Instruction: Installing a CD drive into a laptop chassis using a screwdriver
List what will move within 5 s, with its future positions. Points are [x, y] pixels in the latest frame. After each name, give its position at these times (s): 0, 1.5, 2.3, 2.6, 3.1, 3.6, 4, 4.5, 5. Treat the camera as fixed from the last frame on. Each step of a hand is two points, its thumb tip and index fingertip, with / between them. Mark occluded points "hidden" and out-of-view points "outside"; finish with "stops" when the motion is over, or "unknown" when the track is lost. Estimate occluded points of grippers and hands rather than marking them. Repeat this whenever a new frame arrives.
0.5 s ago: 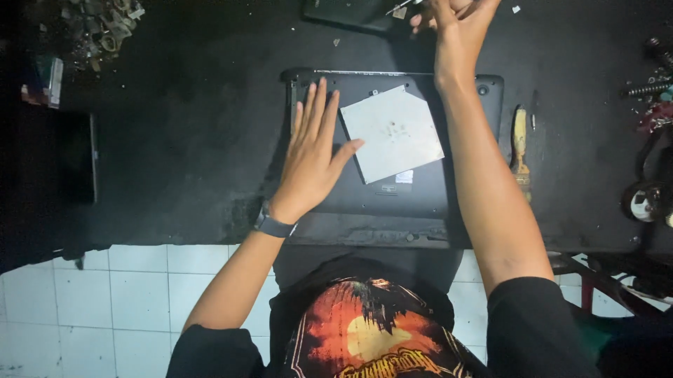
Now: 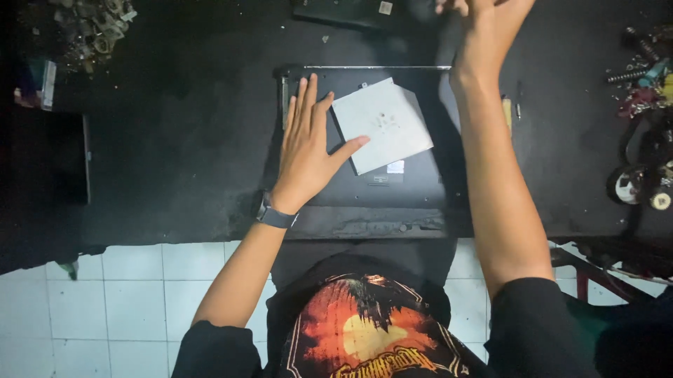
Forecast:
silver CD drive: [382, 126] [414, 156] stops
black and white screwdriver: hidden [522, 146] [481, 157] [475, 152] [462, 157] [462, 158] [466, 161] [470, 154] [468, 164]
left hand: [365, 141]/[333, 95] [393, 155]/[399, 143] [388, 153]/[399, 147] [389, 154]/[400, 147] [388, 151]/[397, 145] [388, 155]/[395, 145] [391, 155]/[395, 144] [388, 152]/[396, 146] [426, 161]/[416, 143]
right hand: outside [483, 146]/[516, 129] [471, 170]/[464, 146] [469, 168]/[454, 132] [454, 158]/[433, 157] [477, 158]/[438, 151] [464, 159]/[446, 146] [506, 151]/[439, 154] [479, 171]/[441, 153]

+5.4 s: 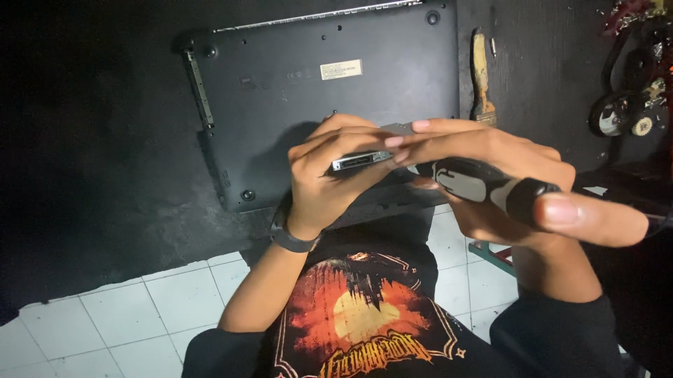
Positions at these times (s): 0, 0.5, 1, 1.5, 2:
black and white screwdriver: [468, 181] [469, 183] [453, 173] [455, 178] [452, 165]
right hand: [433, 201]/[418, 155] [505, 209]/[423, 165] [428, 189]/[450, 161] [410, 194]/[473, 170] [430, 195]/[422, 147]

